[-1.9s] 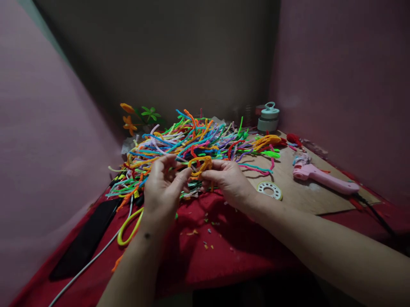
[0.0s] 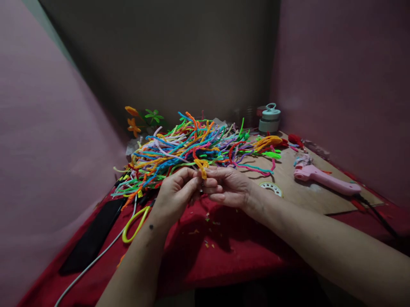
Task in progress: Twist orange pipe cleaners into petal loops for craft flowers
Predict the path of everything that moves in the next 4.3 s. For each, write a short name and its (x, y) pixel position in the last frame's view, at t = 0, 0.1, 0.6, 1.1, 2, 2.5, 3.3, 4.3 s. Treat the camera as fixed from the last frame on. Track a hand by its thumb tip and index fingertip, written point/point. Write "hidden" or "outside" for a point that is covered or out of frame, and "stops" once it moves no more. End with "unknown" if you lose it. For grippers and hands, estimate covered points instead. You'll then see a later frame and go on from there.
orange pipe cleaner petal: (202, 168) (203, 167) (207, 170) (205, 170) (205, 171) (206, 168) (198, 164) (195, 162)
left hand: (203, 178)/(200, 182) (203, 178)/(199, 184) (205, 187)/(199, 193) (203, 186)/(201, 185) (204, 177)/(204, 183) (204, 177)/(202, 183) (196, 170)/(194, 174) (200, 174)/(199, 173)
right hand: (204, 174)/(205, 174) (205, 171)/(205, 171) (206, 167)/(211, 167) (205, 170)/(208, 171) (205, 165)/(206, 169) (203, 173)/(202, 169) (200, 175)/(203, 179) (200, 169)/(199, 171)

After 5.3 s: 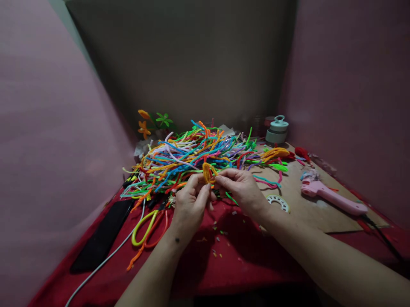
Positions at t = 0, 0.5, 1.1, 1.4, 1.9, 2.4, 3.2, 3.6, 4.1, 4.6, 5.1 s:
orange pipe cleaner petal: (209, 174) (209, 175) (219, 185) (219, 186) (218, 185) (219, 188) (207, 183) (207, 188) stops
left hand: (212, 185)/(212, 180) (213, 185)/(216, 184) (216, 187)/(216, 196) (212, 185)/(213, 188) (219, 191)/(218, 195) (222, 198)/(217, 204) (208, 182)/(205, 174) (205, 180)/(207, 181) (204, 187)/(205, 192) (208, 189)/(207, 192) (204, 181)/(204, 188)
right hand: (214, 178)/(213, 183) (214, 177)/(214, 181) (219, 172)/(216, 176) (219, 173)/(216, 178) (217, 177)/(215, 183) (217, 178)/(220, 184) (208, 187)/(212, 197) (207, 191)/(211, 201) (207, 198)/(213, 206) stops

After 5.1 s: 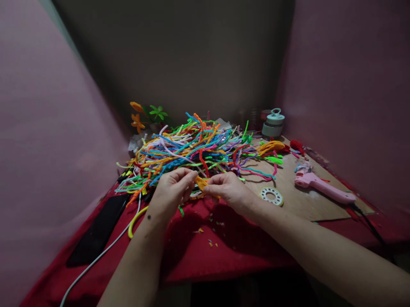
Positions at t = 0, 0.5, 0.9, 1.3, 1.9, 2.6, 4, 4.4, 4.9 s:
orange pipe cleaner petal: (202, 183) (204, 182) (203, 177) (210, 172) (206, 175) (203, 184) (203, 177) stops
left hand: (199, 174)/(198, 181) (206, 181)/(202, 189) (203, 176)/(201, 182) (211, 186)/(205, 193) (208, 180)/(205, 183) (205, 177)/(205, 181) (209, 181)/(206, 185) (208, 181)/(204, 185) (208, 180)/(209, 182)
right hand: (204, 190)/(209, 197) (204, 193)/(209, 199) (204, 186)/(207, 189) (206, 179)/(215, 185) (205, 183)/(211, 187) (207, 186)/(214, 192) (204, 187)/(209, 193) (202, 194)/(205, 196) (203, 190)/(211, 196)

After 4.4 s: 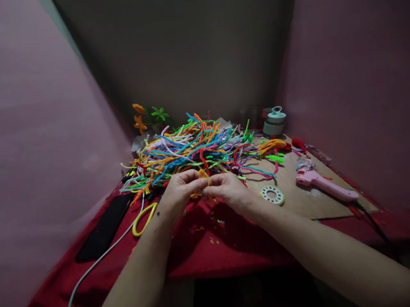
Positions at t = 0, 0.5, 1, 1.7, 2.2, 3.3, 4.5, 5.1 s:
orange pipe cleaner petal: (204, 177) (205, 176) (205, 174) (207, 173) (212, 168) (220, 165) (212, 175) (212, 171)
left hand: (208, 179)/(205, 184) (208, 179)/(209, 180) (210, 178)/(210, 184) (205, 173)/(206, 181) (208, 177)/(208, 176) (217, 182)/(214, 185) (213, 180)/(210, 184) (208, 179)/(206, 177)
right hand: (203, 192)/(206, 194) (203, 189)/(211, 194) (209, 189)/(211, 193) (207, 184)/(212, 190) (210, 177)/(210, 179) (214, 168)/(216, 169) (213, 169)/(207, 173) (208, 176)/(208, 180)

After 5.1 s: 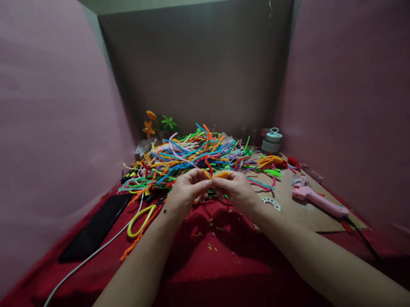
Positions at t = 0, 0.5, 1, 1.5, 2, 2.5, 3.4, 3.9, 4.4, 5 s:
left hand: (214, 181)/(211, 181) (214, 180)/(211, 181) (210, 180)/(210, 182) (210, 186)/(209, 190) (210, 188)/(211, 192) (211, 186)/(211, 188) (206, 186)/(213, 198) (212, 193)/(209, 199) (216, 192)/(211, 199) (221, 195)/(211, 200)

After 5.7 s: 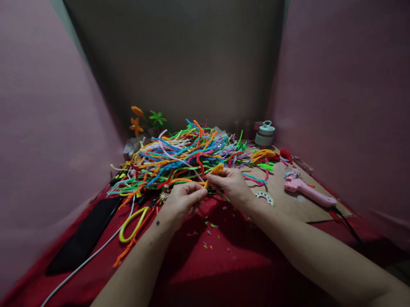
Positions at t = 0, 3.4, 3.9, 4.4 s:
orange pipe cleaner petal: (215, 171) (261, 141) (262, 150) (262, 150)
left hand: (210, 191)/(204, 198) (255, 149)/(254, 152) (268, 151)/(266, 151) (206, 169)/(211, 164)

